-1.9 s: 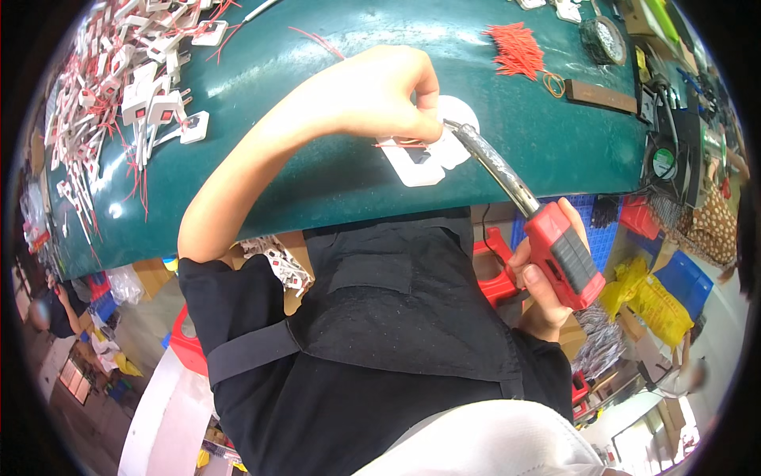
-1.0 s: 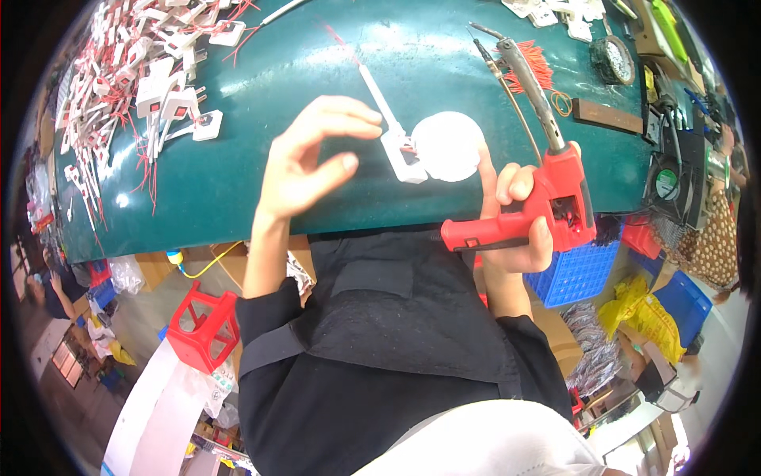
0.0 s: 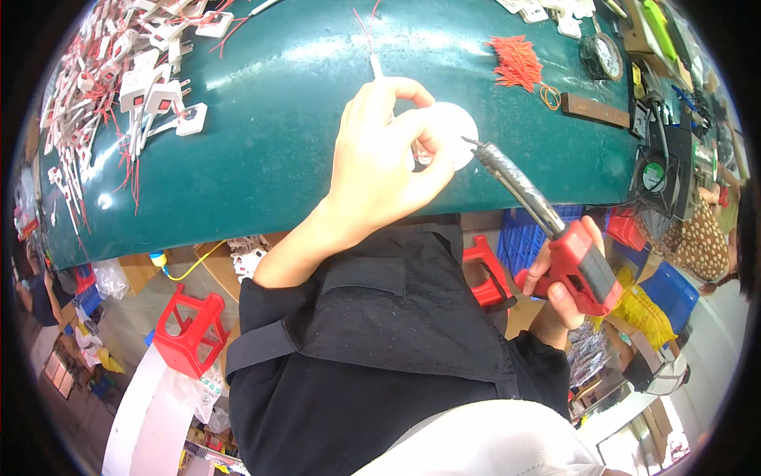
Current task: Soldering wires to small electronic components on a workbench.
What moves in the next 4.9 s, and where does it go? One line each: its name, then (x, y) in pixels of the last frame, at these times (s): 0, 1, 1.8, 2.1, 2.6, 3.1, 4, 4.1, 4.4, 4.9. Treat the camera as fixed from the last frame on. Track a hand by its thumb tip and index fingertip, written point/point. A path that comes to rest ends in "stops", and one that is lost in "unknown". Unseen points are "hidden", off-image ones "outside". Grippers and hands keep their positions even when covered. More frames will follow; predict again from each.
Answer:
red soldering gun: (573, 256) (578, 242) (581, 165) (580, 166) (573, 159) (574, 162) (578, 163) (579, 163) (573, 163) (574, 167)
white switch housing with cable: (422, 152) (422, 148) (401, 150) (402, 62) (136, 61) hidden hidden hidden hidden hidden
white plug base: (453, 143) (453, 144) (435, 136) (447, 121) hidden hidden hidden hidden hidden hidden
white plug base: hidden hidden outside outside outside outside (436, 123) (431, 131) (434, 135) (439, 140)
left hand: (438, 153)/(431, 143) (432, 150)/(423, 143) (383, 95)/(404, 83) (336, 56)/(352, 37) (129, 70)/(116, 54) (449, 1)/outside (436, 121)/(421, 121) (435, 124)/(420, 123) (442, 124)/(425, 123) (449, 130)/(427, 126)
right hand: (554, 294)/(579, 211) (553, 277)/(567, 203) (576, 190)/(573, 158) (574, 187)/(570, 164) (571, 187)/(571, 130) stops

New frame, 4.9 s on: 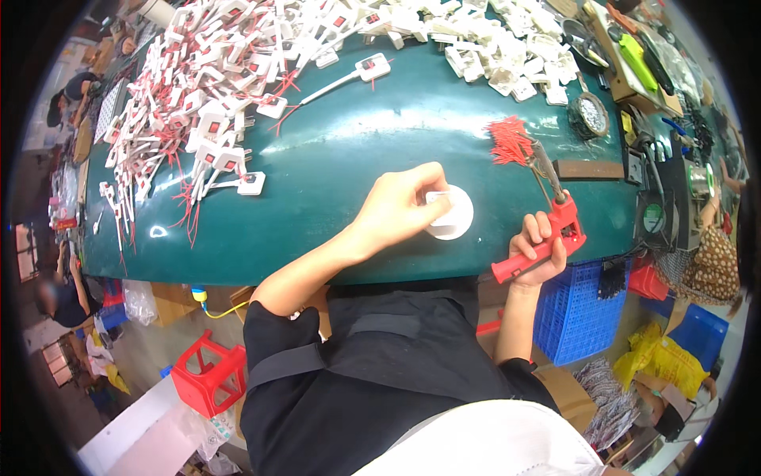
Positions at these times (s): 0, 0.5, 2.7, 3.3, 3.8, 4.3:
red soldering gun: (564, 221) (563, 216) (528, 247) (540, 280) (534, 287) (532, 285)
white switch housing with cable: (372, 68) (372, 68) (420, 238) (427, 244) stops
left hand: (450, 202)/(433, 200) (421, 145)/(415, 128) (429, 201)/(421, 198) (436, 208)/(423, 208) stops
right hand: (561, 241)/(560, 193) (560, 237)/(556, 196) (491, 273)/(538, 214) (518, 307)/(548, 243) (512, 313)/(533, 258) (511, 308)/(532, 254)

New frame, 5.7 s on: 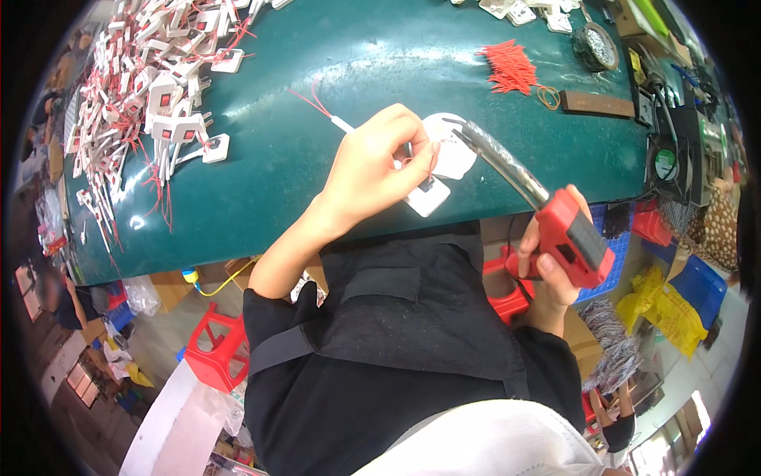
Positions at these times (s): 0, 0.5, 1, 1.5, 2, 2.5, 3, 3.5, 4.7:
red soldering gun: (565, 224) (556, 236) (587, 199) (560, 143) (555, 164) (583, 195) (586, 240) (585, 231) (642, 157)
white switch housing with cable: (426, 193) (426, 193) (425, 193) (425, 193) (405, 165) (411, 173) (428, 173) hidden hidden
left hand: (437, 148)/(421, 151) (437, 146)/(421, 150) (436, 147)/(420, 150) (433, 149)/(420, 152) (428, 130)/(418, 125) (443, 168)/(440, 160) (444, 160)/(437, 160) (447, 159)/(439, 160) (429, 155)/(433, 149)
right hand: (543, 260)/(564, 183) (534, 268)/(551, 200) (577, 235)/(581, 152) (549, 177)/(548, 95) (539, 202)/(547, 116) (565, 230)/(589, 143) (565, 271)/(583, 196) (571, 272)/(575, 194) (613, 156)/(643, 119)

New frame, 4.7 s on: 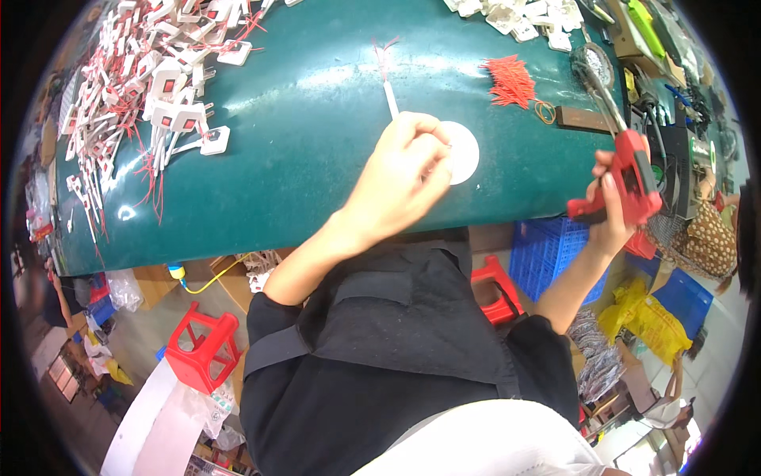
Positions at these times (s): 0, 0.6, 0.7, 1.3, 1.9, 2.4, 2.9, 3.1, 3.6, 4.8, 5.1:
red soldering gun: (629, 170) (586, 162) (585, 162) (585, 148) (581, 141) (582, 140) (590, 158) (581, 154) (586, 170) (589, 170) (590, 175)
white plug base: (454, 158) (382, 73) (239, 63) hidden hidden hidden hidden hidden hidden hidden hidden
white switch housing with cable: hidden (318, 84) (213, 101) hidden hidden hidden hidden hidden hidden hidden hidden
bunch of white wired switch plugs: (178, 111) (178, 111) (178, 111) (200, 104) (196, 328) (248, 297) (256, 273) (256, 273) hidden hidden hidden
left hand: (431, 161)/(436, 155) (283, 96)/(280, 83) (207, 120)/(187, 104) (202, 154)/(179, 137) (216, 330)/(221, 322) (268, 293)/(257, 305) (292, 283)/(292, 278) (251, 303)/(259, 293) outside (302, 17)/outside (376, 6)/outside
right hand: (602, 169)/(632, 136) (581, 180)/(577, 159) (578, 179)/(575, 156) (578, 166)/(574, 134) (583, 154)/(580, 121) (586, 151)/(583, 118) (585, 166)/(583, 133) (580, 173)/(575, 145) (580, 188)/(578, 162) (584, 189)/(581, 167) (584, 197)/(582, 163)

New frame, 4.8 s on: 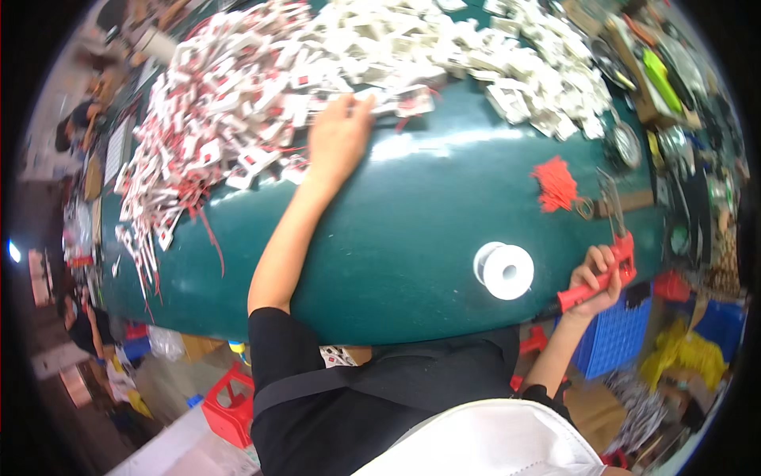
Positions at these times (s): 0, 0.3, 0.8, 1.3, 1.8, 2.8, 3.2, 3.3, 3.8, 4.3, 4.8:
red soldering gun: (622, 255) (623, 259) (622, 257) (621, 255) (621, 254) (627, 260) (619, 261) (615, 263) (557, 251) (546, 266) (578, 284)
white solder wire spool: (504, 270) (504, 270) (504, 270) (504, 270) (504, 270) (481, 256) stops
white plug base: hidden hidden (537, 235) (522, 270) (516, 274) (477, 260) (486, 259) stops
white switch housing with cable: hidden hidden hidden hidden hidden (399, 111) (405, 112) (443, 146) (508, 261) (507, 275) (462, 282)
left hand: (364, 122)/(368, 99) (437, 122)/(474, 101) (508, 210)/(510, 192) (503, 257)/(507, 238) (506, 273)/(490, 246) (483, 273)/(503, 225) (369, 135)/(368, 120) (393, 158)/(396, 141) (472, 288)/(475, 274) (486, 274)/(488, 267) (468, 237)/(459, 230)
right hand: (618, 274)/(615, 252) (618, 281)/(616, 248) (618, 276)/(616, 241) (616, 277)/(616, 242) (615, 277)/(614, 242) (618, 282)/(618, 252) (609, 293)/(623, 219) (594, 286)/(621, 217) (508, 279)/(569, 213) (491, 294)/(563, 230) (546, 305)/(567, 252)

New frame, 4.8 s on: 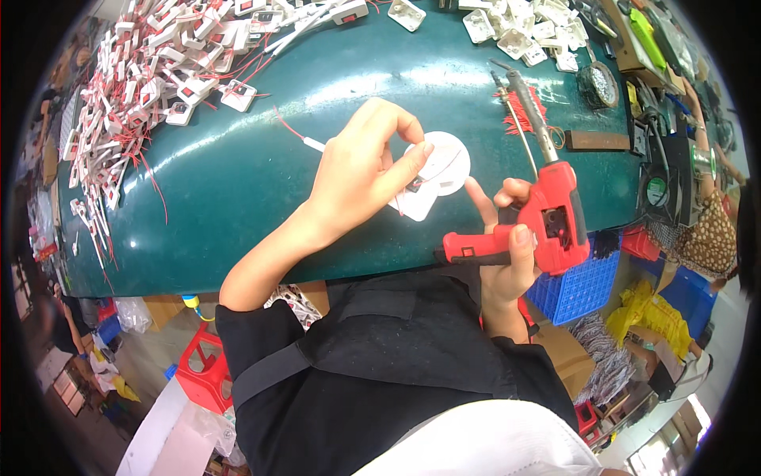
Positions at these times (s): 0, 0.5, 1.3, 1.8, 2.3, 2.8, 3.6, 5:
red soldering gun: (553, 208) (555, 202) (532, 266) (531, 270) (553, 268) (546, 189) (580, 264) (622, 260)
white switch housing with cable: (414, 196) (423, 203) (425, 202) (423, 204) (422, 204) (421, 194) (417, 181) (425, 168)
left hand: (421, 149)/(410, 141) (428, 166)/(418, 153) (430, 156)/(424, 151) (429, 156)/(416, 156) (428, 155)/(415, 156) (429, 150)/(419, 145) (432, 178)/(428, 171) (432, 171)/(427, 163)
right hand: (517, 229)/(538, 173) (523, 226)/(538, 169) (502, 292)/(540, 230) (495, 290)/(535, 234) (518, 289)/(554, 226) (536, 218)/(518, 173) (555, 294)/(575, 220) (591, 287)/(616, 213)

